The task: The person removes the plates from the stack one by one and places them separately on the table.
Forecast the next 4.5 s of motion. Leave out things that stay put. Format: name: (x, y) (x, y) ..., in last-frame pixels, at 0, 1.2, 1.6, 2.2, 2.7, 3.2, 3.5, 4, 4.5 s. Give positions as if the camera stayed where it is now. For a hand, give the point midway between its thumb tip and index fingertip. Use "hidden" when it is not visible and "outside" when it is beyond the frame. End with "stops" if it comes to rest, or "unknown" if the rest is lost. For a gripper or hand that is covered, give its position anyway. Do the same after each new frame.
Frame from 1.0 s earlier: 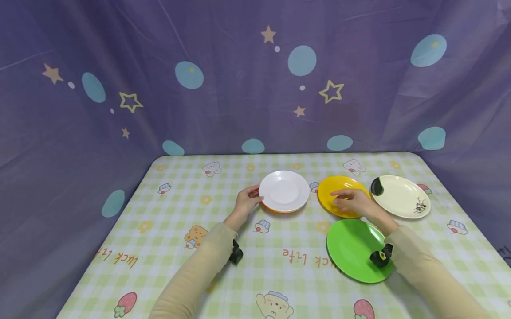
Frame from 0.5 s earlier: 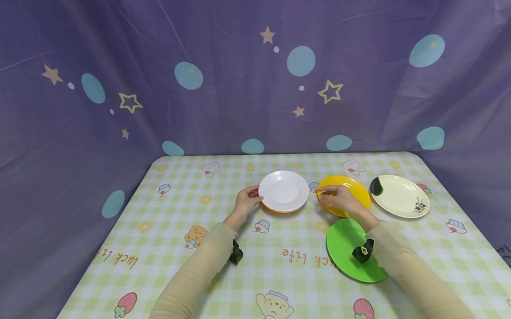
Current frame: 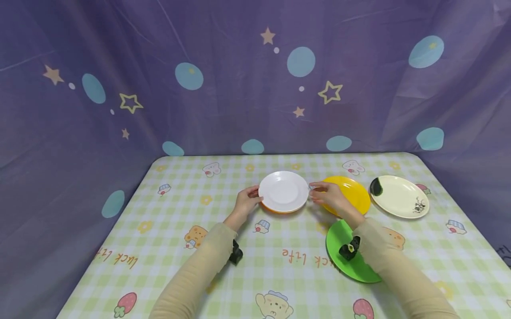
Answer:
white plate: (283, 191) (284, 191) (285, 191) (288, 192) (289, 193) (291, 192) (293, 193) (301, 194) (309, 197)
right hand: (305, 189) (300, 190) (301, 191) (305, 189) (307, 189) (309, 188) (311, 189) (320, 190) (328, 192)

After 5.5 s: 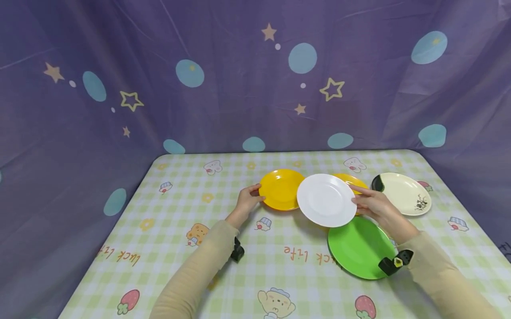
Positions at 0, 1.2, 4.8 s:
white plate: (327, 200) (350, 209) hidden
right hand: (344, 192) (366, 198) unknown

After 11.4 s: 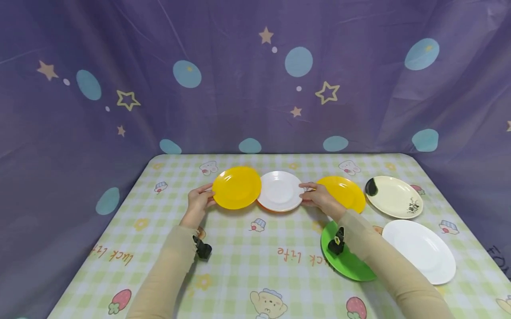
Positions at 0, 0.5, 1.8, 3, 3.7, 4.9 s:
yellow plate: (237, 188) (230, 190) (225, 194) stops
left hand: (208, 188) (201, 190) (197, 193) (209, 181) (245, 187) (252, 190)

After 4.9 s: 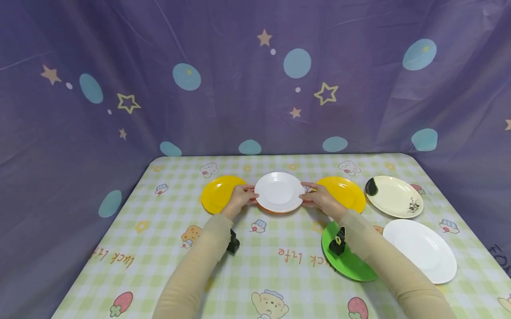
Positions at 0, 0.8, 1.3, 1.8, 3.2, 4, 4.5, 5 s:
white plate: (279, 191) (277, 192) (275, 192) (273, 191) (251, 188) (232, 188) (222, 189) (211, 191)
left hand: (252, 191) (248, 190) (248, 190) (246, 190) (222, 189) (204, 190) (193, 192) (182, 194)

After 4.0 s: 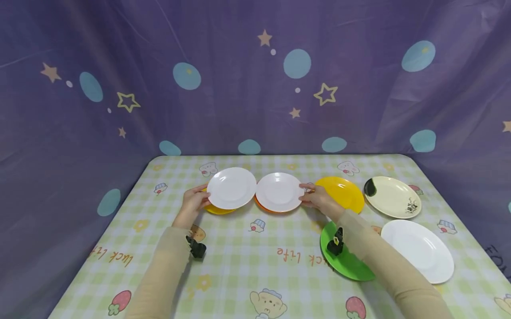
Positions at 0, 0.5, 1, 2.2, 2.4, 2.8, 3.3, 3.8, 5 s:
white plate: (232, 188) (222, 188) (210, 190) (186, 194) (183, 196) (178, 197) stops
left hand: (203, 190) (193, 191) (181, 193) (156, 199) (153, 201) (149, 202) stops

